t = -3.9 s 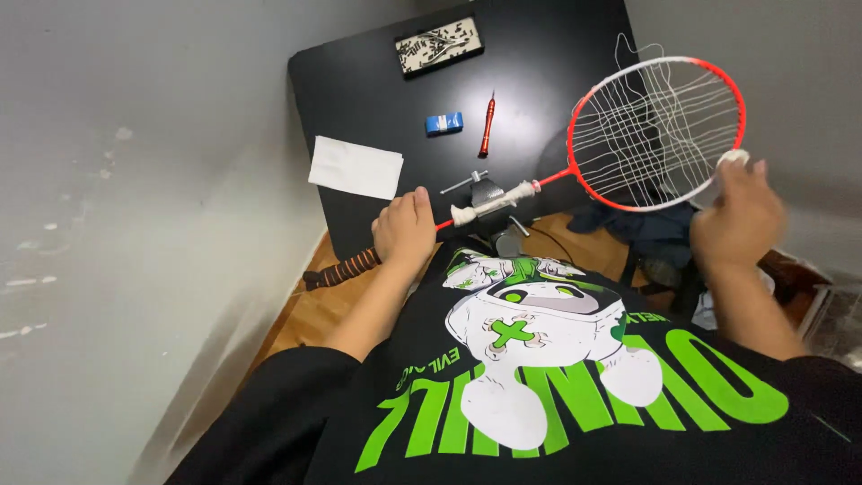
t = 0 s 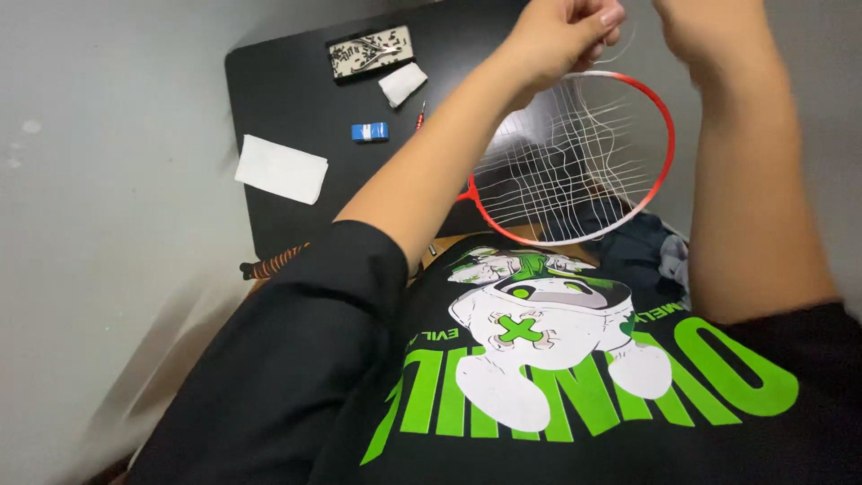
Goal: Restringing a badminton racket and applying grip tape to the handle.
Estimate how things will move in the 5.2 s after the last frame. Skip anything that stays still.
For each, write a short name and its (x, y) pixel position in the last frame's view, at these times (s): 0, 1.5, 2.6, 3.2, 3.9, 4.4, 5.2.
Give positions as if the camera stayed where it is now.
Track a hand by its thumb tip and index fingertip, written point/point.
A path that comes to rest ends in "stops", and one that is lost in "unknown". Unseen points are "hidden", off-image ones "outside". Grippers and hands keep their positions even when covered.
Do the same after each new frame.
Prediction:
white racket string: (625, 40) (622, 45) (614, 50) (663, 156) (656, 198) stops
left hand: (620, 13)/(618, 30) (623, 61)/(618, 64) (609, 70)/(607, 72) (646, 145)/(657, 128) (646, 188)/(654, 188) (647, 195)/(654, 189) (653, 191)/(656, 190)

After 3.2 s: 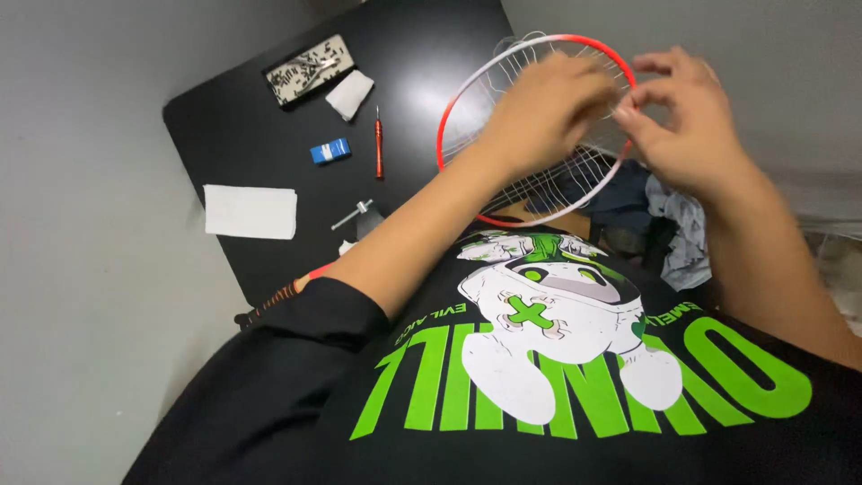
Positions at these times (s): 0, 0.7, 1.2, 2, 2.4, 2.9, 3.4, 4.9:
white racket string: (614, 108) (621, 150) (620, 154) (621, 154) (620, 156) (620, 156) (619, 157) (672, 107)
left hand: (594, 104)/(600, 85) (605, 144)/(613, 142) (607, 151)/(613, 144) (612, 146)/(615, 144) (612, 145)/(618, 142) (612, 147)/(617, 144) (611, 147)/(617, 142) (650, 129)/(656, 118)
right hand: (623, 114)/(632, 113) (639, 160)/(624, 163) (642, 159)/(624, 163) (643, 152)/(626, 159) (643, 152)/(626, 158) (642, 154)/(628, 158) (644, 154)/(628, 159) (695, 94)/(697, 81)

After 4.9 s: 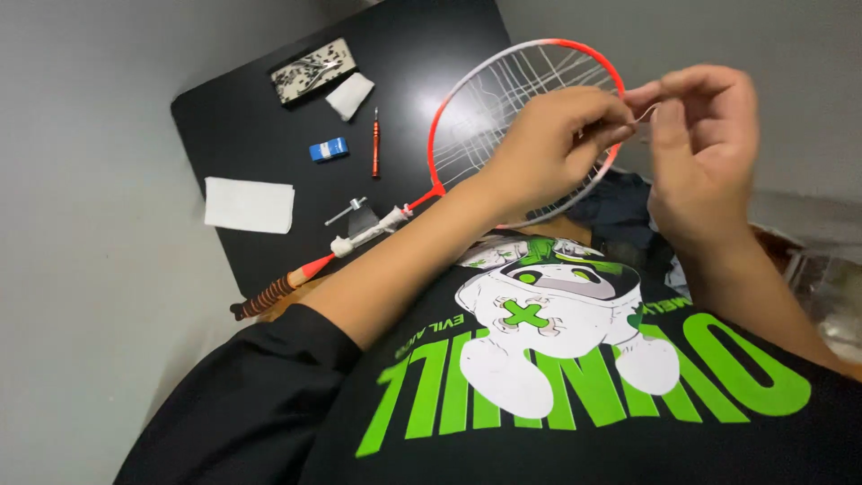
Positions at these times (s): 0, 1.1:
white racket string: (642, 116) (620, 87)
left hand: (623, 136)/(629, 126) (567, 173)/(554, 105)
right hand: (663, 104)/(666, 91) (626, 105)/(621, 110)

